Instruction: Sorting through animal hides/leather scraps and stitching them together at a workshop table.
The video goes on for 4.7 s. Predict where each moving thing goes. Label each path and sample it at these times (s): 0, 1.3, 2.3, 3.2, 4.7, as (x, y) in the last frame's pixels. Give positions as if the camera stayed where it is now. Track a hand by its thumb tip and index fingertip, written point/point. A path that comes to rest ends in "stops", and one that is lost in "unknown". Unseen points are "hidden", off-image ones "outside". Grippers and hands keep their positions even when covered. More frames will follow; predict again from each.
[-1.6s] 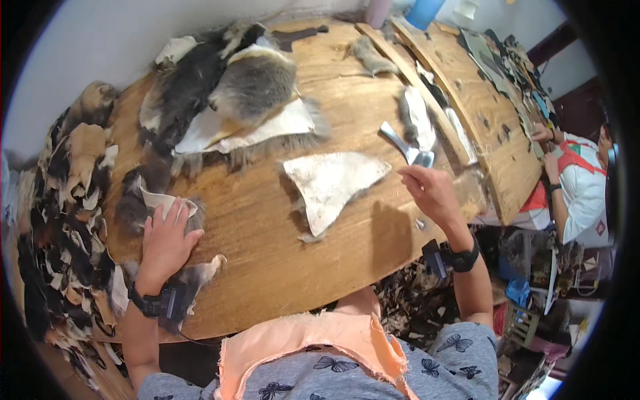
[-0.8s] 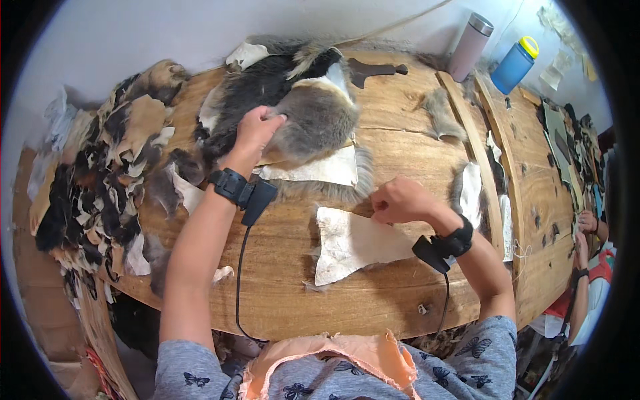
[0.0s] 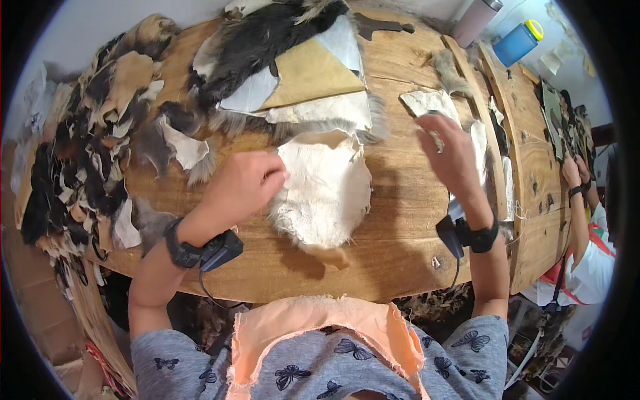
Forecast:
grey fur pelt with white underside: (322, 192) (329, 213) (324, 209) (312, 204) (309, 179)
white triangular hide piece: (433, 110) (439, 121) stops
left hand: (283, 181)/(279, 172) (302, 164)/(298, 168) (335, 215)/(346, 166) (298, 143)/(294, 138) (259, 128)/(255, 130)
right hand: (419, 134)/(420, 121) (370, 160)/(371, 175) (365, 150)/(370, 152) (376, 153)/(379, 153) (373, 140)/(379, 138)

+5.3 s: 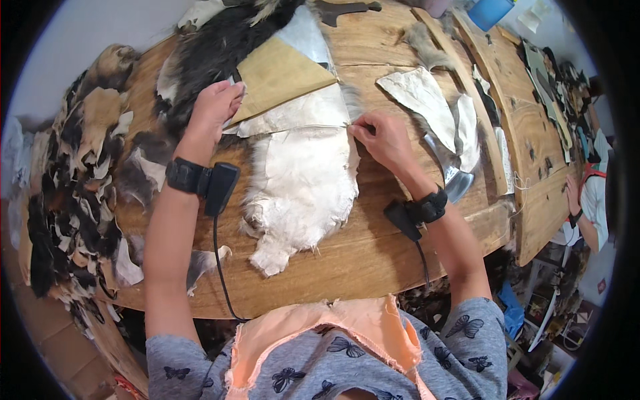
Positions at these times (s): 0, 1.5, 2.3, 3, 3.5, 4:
tan and white pattern template: (280, 77) (302, 157) (310, 147) (263, 64) stops
left hand: (240, 84)/(242, 84) (306, 254)/(316, 246) (311, 242)/(309, 233) (212, 38)/(204, 33) (194, 97)/(204, 90) (260, 120)/(263, 110)
right hand: (352, 129)/(357, 125) (351, 123)/(355, 118) (367, 117)/(370, 117) (375, 128)/(376, 128) (430, 146)/(429, 140) (492, 163)/(492, 163)

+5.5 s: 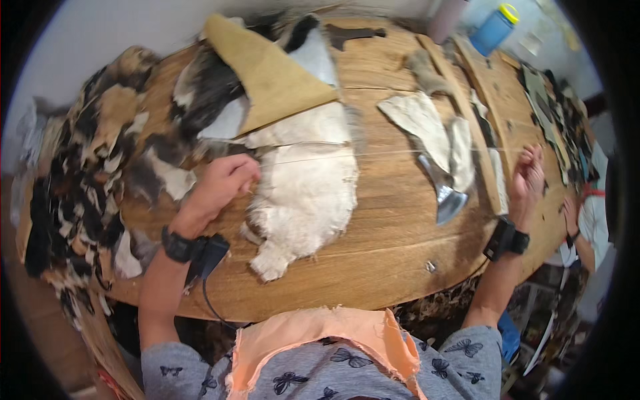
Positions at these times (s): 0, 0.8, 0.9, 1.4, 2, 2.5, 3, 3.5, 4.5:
grey fur pelt with white underside: (303, 200) (309, 206) (309, 207) (313, 210) (312, 205) (311, 204) (312, 206) (312, 206) (306, 206)
needle with white thread: (395, 152) (336, 140) (334, 140) (330, 152) (339, 128) (336, 141) (328, 151) (319, 148) (431, 153)
left hand: (254, 167)/(256, 181) (319, 149)/(322, 139) (319, 150)/(323, 138) (319, 153)/(323, 140) (316, 150)/(319, 144) (315, 148)/(318, 143) (313, 150)/(317, 142) (311, 147)/(313, 145) (313, 151)/(326, 139)
right hand: (536, 149)/(532, 145) (353, 142)/(345, 131) (342, 147)/(336, 134) (338, 155)/(338, 143) (344, 136)/(342, 129) (339, 141)/(339, 137) (329, 151)/(332, 132) (322, 150)/(318, 133) (535, 152)/(535, 150)

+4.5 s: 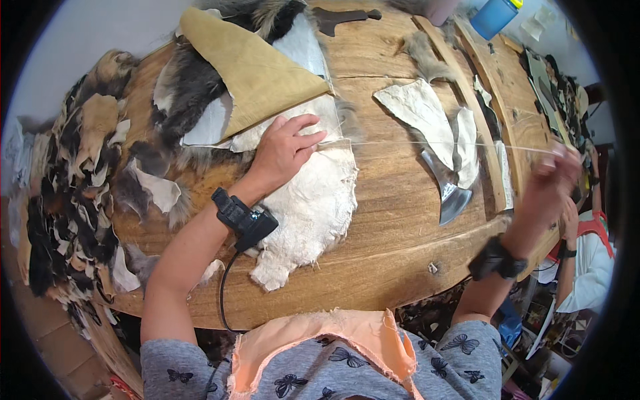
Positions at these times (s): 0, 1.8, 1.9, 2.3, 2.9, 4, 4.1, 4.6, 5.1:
needle with white thread: (440, 144) (326, 155) (325, 145) (338, 151) (320, 145) (399, 227) (397, 228) (302, 137) (299, 141)
left hand: (314, 148)/(328, 134) (332, 164)/(339, 156) (332, 160)/(339, 151) (323, 137)/(318, 136) (322, 152)/(326, 138) (351, 159)/(348, 158) (353, 178)/(350, 174) (290, 146)/(285, 140) (282, 157)/(278, 154)
right hand: (554, 161)/(555, 159) (347, 156)/(340, 150) (344, 158)/(337, 152) (358, 173)/(352, 171) (340, 163)/(336, 160) (417, 244)/(420, 240) (399, 254)/(408, 250) (314, 137)/(312, 137) (315, 141)/(310, 143)

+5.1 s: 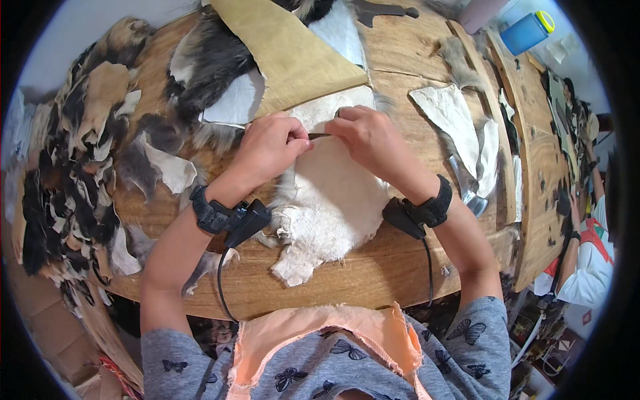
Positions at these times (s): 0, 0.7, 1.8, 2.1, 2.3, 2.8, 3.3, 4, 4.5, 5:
needle with white thread: (324, 130) (329, 133) (334, 127) (327, 125) (326, 132) (315, 129) (309, 135) (310, 127) (374, 166) (472, 202)
left hand: (304, 145)/(299, 140) (314, 147)/(317, 129) (313, 135)/(317, 126) (313, 134)/(317, 126) (310, 134)/(314, 127) (305, 132)/(311, 123) (310, 132)/(314, 125) (309, 129)/(313, 120) (312, 137)/(325, 126) (312, 134)/(324, 122)
right hand: (342, 132)/(335, 132) (338, 139)/(338, 130) (343, 118)/(342, 117) (339, 116)/(338, 113) (331, 129)/(333, 109) (328, 141)/(324, 122) (324, 160)/(318, 153) (327, 149)/(315, 141) (449, 190)/(448, 190) (571, 275)/(576, 262)

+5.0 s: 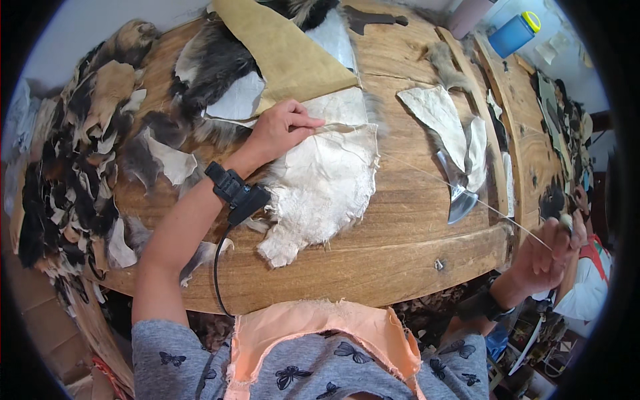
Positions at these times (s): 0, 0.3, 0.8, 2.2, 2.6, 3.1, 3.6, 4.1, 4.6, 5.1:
needle with white thread: (460, 190) (363, 163) (353, 163) (328, 151) (349, 136) (319, 149) (347, 151) (407, 179) (456, 232) (512, 220)
left hand: (307, 133)/(318, 122) (308, 135)/(318, 124) (306, 134)/(318, 123) (329, 177)/(342, 162) (315, 124)/(312, 124) (320, 156)/(319, 149) (311, 123)/(308, 123) (327, 140)/(325, 141) (324, 130)/(316, 143) (341, 231)/(351, 187)
right hand: (567, 252)/(571, 241) (488, 210)/(488, 185) (368, 193)/(377, 187) (343, 152)/(336, 146) (362, 163)/(357, 163) (336, 171)/(325, 164) (374, 179)/(367, 177) (427, 205)/(424, 197) (463, 215)/(464, 200) (516, 204)/(514, 201)

